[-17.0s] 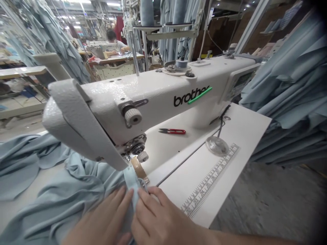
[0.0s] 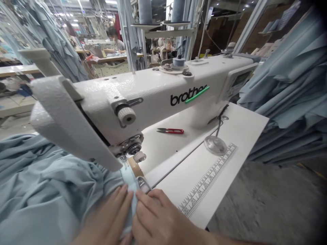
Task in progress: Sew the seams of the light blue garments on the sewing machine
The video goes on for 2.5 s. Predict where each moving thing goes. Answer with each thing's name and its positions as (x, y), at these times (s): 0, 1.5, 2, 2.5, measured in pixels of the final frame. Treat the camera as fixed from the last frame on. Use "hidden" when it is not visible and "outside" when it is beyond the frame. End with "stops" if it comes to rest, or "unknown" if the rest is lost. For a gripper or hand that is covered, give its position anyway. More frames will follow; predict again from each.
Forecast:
light blue garment: (61, 194) hidden outside hidden

